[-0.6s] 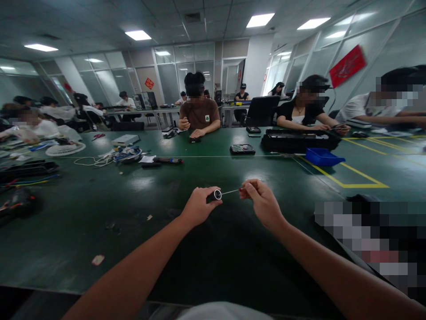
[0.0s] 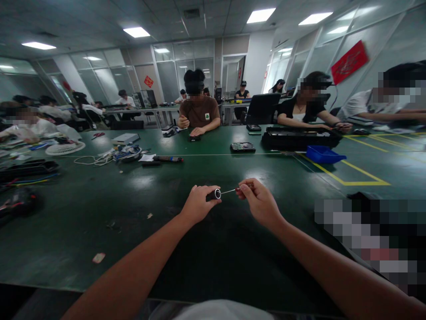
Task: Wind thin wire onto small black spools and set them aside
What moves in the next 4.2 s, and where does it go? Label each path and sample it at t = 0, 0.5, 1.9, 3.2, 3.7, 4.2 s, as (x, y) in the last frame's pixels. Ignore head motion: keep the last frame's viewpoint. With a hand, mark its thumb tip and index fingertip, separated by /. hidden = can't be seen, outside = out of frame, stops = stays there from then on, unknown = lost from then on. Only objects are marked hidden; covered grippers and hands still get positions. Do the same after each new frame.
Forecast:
small black cylindrical spool with silver rim: (215, 195) (215, 195) (227, 211) (97, 189) hidden hidden
left hand: (220, 201)/(220, 189) (220, 202)/(220, 190) (230, 216)/(232, 207) (101, 183)/(101, 181) unknown
right hand: (241, 185)/(239, 186) (245, 185)/(243, 185) (250, 181)/(247, 183) (248, 181)/(245, 183) (247, 182)/(244, 184) (245, 183)/(242, 185)

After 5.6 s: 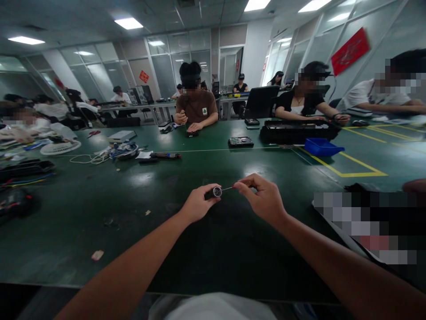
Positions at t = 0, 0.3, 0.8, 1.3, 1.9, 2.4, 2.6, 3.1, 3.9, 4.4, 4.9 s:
right hand: (236, 183)/(238, 185) (237, 186)/(235, 185) (237, 182)/(233, 183) (237, 183)/(232, 184) (242, 174)/(241, 179) (237, 180)/(235, 182) (234, 183)/(235, 187) (235, 183)/(230, 187) (234, 182)/(233, 183) (241, 176)/(238, 181) (233, 183)/(234, 186)

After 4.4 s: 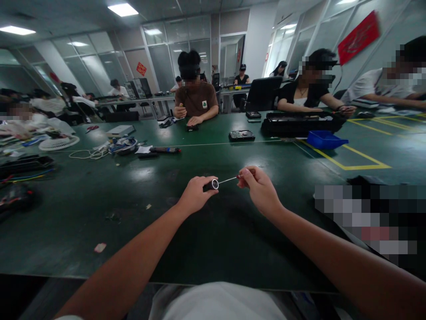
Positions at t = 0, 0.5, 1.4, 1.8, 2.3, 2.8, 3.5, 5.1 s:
left hand: (216, 191)/(218, 179) (216, 191)/(217, 179) (217, 191)/(219, 180) (217, 191)/(219, 179) (218, 192)/(220, 179) (218, 192)/(219, 178) (215, 187)/(215, 179) (221, 196)/(222, 191)
right hand: (242, 169)/(239, 174) (234, 176)/(234, 179) (239, 175)/(234, 174) (244, 166)/(240, 173) (241, 173)/(237, 176) stops

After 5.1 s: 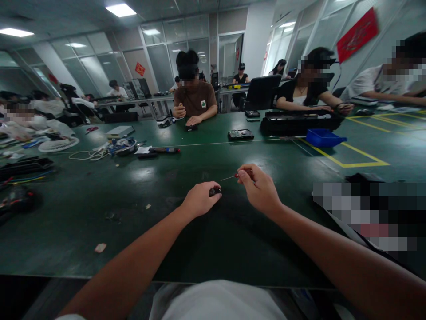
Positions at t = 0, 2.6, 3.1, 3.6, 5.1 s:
small black cylindrical spool with silver rim: (214, 191) hidden hidden (52, 188) (208, 184)
right hand: (240, 171)/(238, 173) (238, 171)/(236, 174) (238, 172)/(236, 174) (237, 173)/(235, 175) (232, 180)/(233, 181)

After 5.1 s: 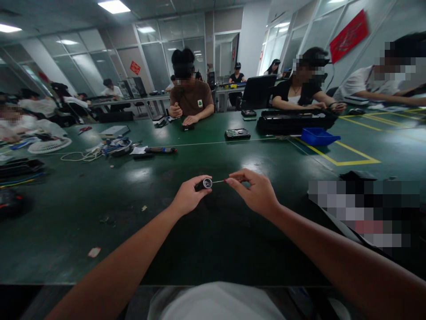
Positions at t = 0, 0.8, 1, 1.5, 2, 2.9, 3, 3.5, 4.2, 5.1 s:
right hand: (228, 180)/(229, 180) (231, 179)/(227, 175) (231, 179)/(225, 180) (235, 168)/(233, 174) (236, 170)/(233, 174) (232, 177)/(231, 178) (232, 177)/(231, 178) (231, 177)/(230, 179) (228, 181)/(228, 182) (231, 176)/(231, 178)

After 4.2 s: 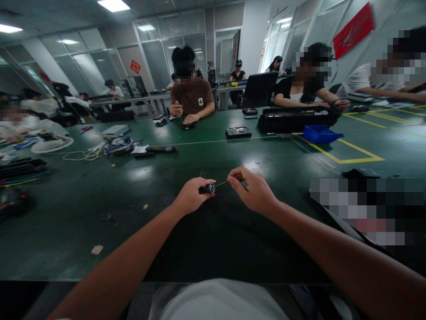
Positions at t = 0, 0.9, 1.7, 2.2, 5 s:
small black cylindrical spool with silver rim: (208, 188) (206, 184) (210, 200) (209, 193) hidden
left hand: (212, 195)/(216, 182) (209, 189)/(212, 178) (216, 206)/(220, 201) (216, 196)/(218, 191) unknown

